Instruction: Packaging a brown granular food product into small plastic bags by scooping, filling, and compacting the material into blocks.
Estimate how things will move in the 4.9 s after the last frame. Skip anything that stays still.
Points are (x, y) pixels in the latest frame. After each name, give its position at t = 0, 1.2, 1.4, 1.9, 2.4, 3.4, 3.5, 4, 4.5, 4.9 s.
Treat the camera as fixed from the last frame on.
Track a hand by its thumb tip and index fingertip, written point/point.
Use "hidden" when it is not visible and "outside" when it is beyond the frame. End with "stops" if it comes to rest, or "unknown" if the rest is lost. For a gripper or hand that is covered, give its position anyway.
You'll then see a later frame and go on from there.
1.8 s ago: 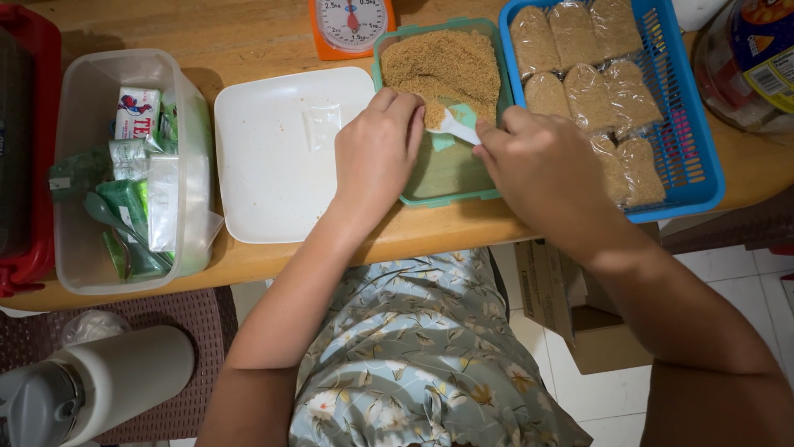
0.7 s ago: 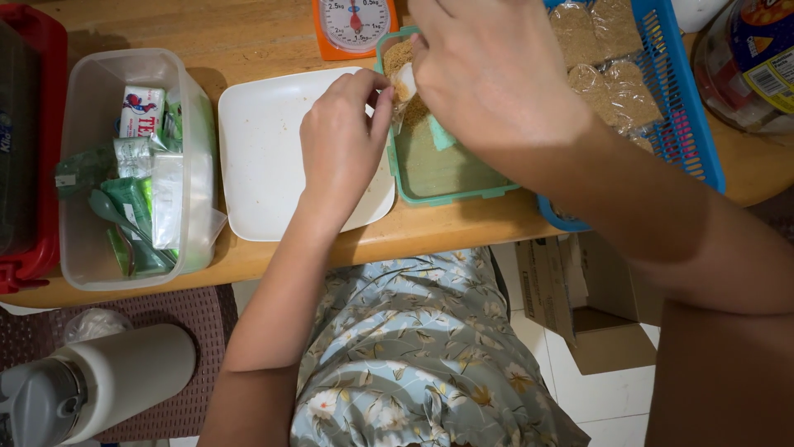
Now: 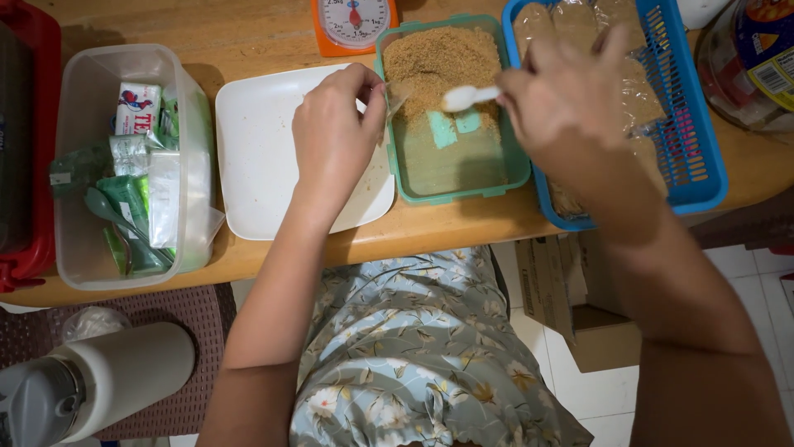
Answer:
white plastic spoon: (481, 94) (463, 107) (481, 103) (477, 114) (439, 112) (464, 110) (450, 105) (435, 106) (478, 103) (480, 113)
small clear plastic bag of brown granules: (388, 112) (402, 107) (411, 109) (417, 112) (421, 116) (392, 112) (391, 113) (394, 114) (407, 113) (416, 111)
left hand: (375, 90)/(376, 97) (390, 94)/(387, 104) (402, 93)/(397, 102) (412, 90)/(407, 98) (416, 94)/(413, 102) (381, 81)/(374, 96) (379, 82)/(373, 97) (386, 85)/(379, 99) (400, 85)/(393, 99) (410, 88)/(406, 97)
right hand: (495, 92)/(503, 86) (477, 126)/(476, 106) (499, 124)/(497, 99) (503, 133)/(496, 111) (454, 106)/(461, 107) (487, 119)/(482, 115) (468, 115)/(465, 107) (444, 122)/(449, 112) (491, 121)/(490, 102) (498, 133)/(493, 109)

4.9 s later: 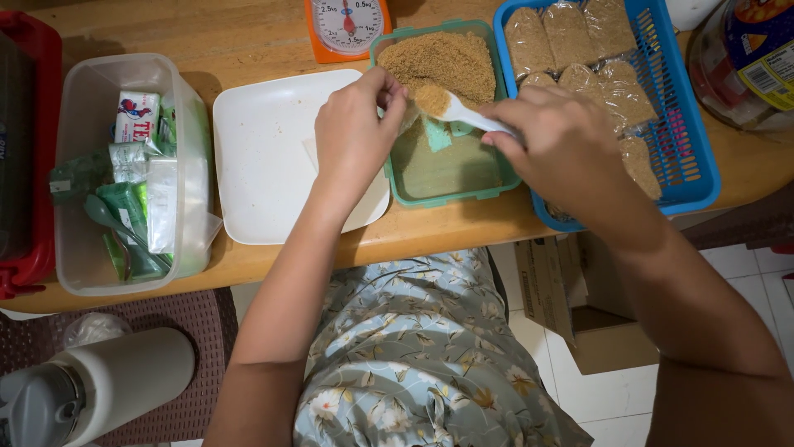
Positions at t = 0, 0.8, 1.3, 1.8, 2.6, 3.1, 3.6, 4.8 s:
white plastic spoon: (469, 117) (410, 107) (471, 98) (415, 126) (440, 107) (465, 114) (458, 121) (433, 98)
small clear plastic bag of brown granules: (407, 115) (402, 116) (384, 120) (380, 120) (389, 120) (402, 118) (409, 120) (400, 119)
left hand: (401, 93)/(396, 102) (395, 93)/(389, 101) (376, 85)/(370, 98) (364, 87)/(361, 101) (381, 92)/(376, 105) (393, 91)/(386, 101) (407, 97)/(402, 106) (389, 102)/(385, 109)
right hand: (487, 136)/(482, 113) (428, 91)/(433, 100) (489, 111)/(488, 99) (424, 136)/(431, 127) (446, 120)/(458, 116) (481, 133)/(490, 117) (474, 138)/(486, 128) (446, 68)/(470, 85)

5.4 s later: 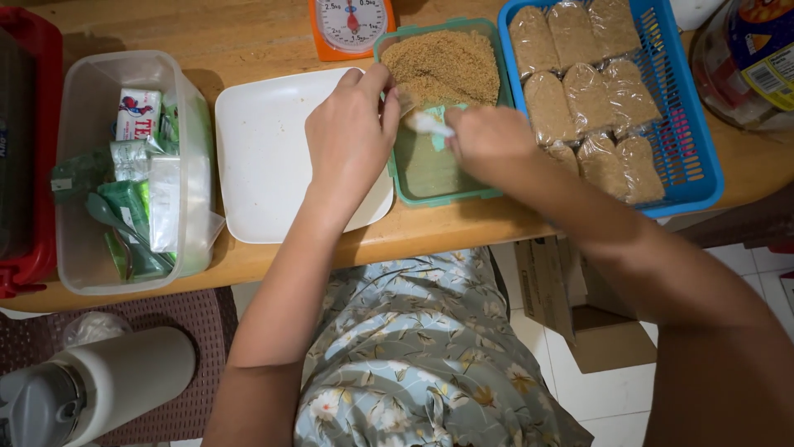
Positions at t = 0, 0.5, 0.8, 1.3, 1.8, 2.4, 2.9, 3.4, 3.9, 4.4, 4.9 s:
white plastic spoon: (439, 128) (430, 104) (429, 106) (472, 111) (460, 120) (405, 90) (437, 145) (428, 97) (436, 106) (472, 101) (447, 114)
small clear plastic bag of brown granules: (403, 107) (401, 114) (400, 116) (410, 113) (409, 119) (385, 121) (387, 121) (386, 120) (390, 118) (401, 115) (405, 116)
left hand: (392, 92)/(387, 95) (393, 96)/(385, 100) (394, 94)/(383, 100) (400, 91)/(391, 106) (406, 92)/(401, 104) (373, 84)/(369, 99) (376, 83)/(371, 99) (374, 84)/(370, 97) (384, 86)/(377, 102) (392, 87)/(387, 101) (399, 91)/(394, 103)
right hand: (452, 138)/(459, 135) (442, 121)/(445, 106) (434, 123)/(438, 111) (477, 127)/(481, 107) (469, 134)/(476, 129) (432, 74)/(435, 77) (457, 143)/(457, 146) (446, 101)/(450, 101) (444, 119)/(458, 114) (486, 117)/(496, 105) (463, 120)/(476, 116)

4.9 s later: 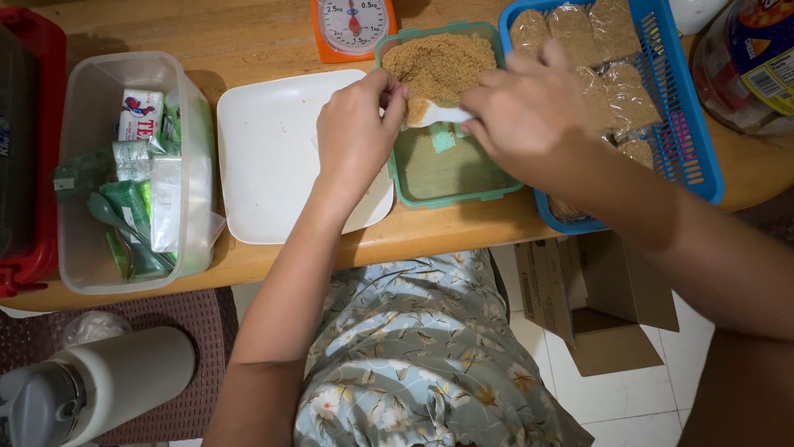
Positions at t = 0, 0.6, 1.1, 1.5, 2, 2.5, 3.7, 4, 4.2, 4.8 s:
white plastic spoon: (449, 114) (438, 81) (492, 130) (443, 100) (446, 107) (468, 101) (440, 71) (456, 149) (435, 142) (438, 103)
small clear plastic bag of brown granules: (407, 117) (393, 112) (396, 110) (393, 112) (395, 112) (401, 111) (384, 114) stops
left hand: (401, 91)/(396, 103) (381, 84)/(374, 99) (386, 85)/(379, 98) (381, 85)/(376, 101) (388, 89)/(381, 102) (391, 90)/(387, 102) (371, 84)/(368, 99) (375, 86)/(372, 99) stops
right hand: (465, 121)/(477, 116) (469, 82)/(472, 78) (521, 144)/(517, 149) (448, 111)/(458, 104) (459, 114)/(468, 108) (481, 111)/(486, 105) (469, 76)/(472, 67) (471, 155)/(478, 158) (447, 153)/(455, 148) (448, 118)/(454, 105)

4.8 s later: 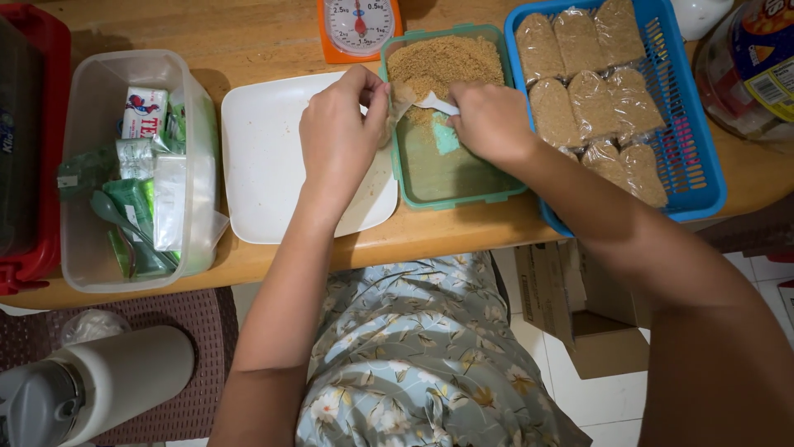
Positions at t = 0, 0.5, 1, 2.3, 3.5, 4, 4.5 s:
white plastic spoon: (442, 106) (465, 109) (461, 108) (441, 156) (445, 108) (469, 103) (442, 109)
right hand: (451, 120)/(457, 108) (476, 123)/(481, 111) (480, 122)/(486, 110) (469, 161)/(466, 161) (455, 120)/(456, 110) (484, 122)/(492, 107) (456, 119)/(463, 104)

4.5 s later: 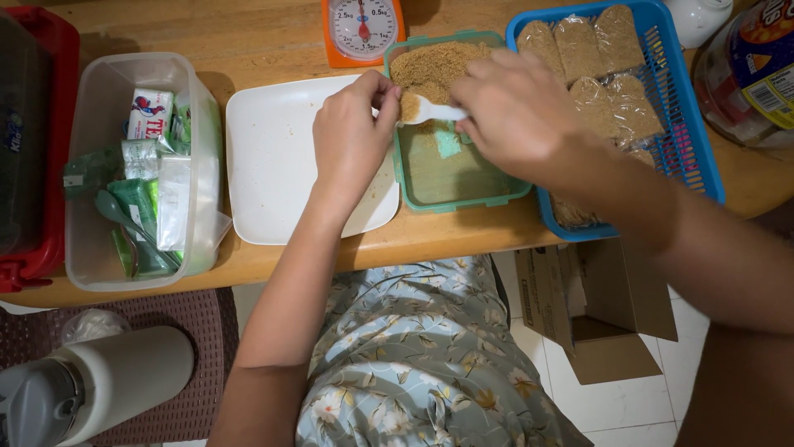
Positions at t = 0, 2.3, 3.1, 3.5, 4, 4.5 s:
white plastic spoon: (444, 112) (455, 162) stops
small clear plastic bag of brown granules: (399, 117) outside outside outside (344, 177) (326, 210)
left hand: (395, 90)/(390, 103) (251, 103)/(257, 91) (282, 124)/(291, 119) (294, 117)/(304, 111) (378, 175)/(371, 133) (274, 152)/(312, 140)
right hand: (458, 121)/(465, 107) outside outside outside (305, 107)/(296, 101) (333, 261)/(345, 175)

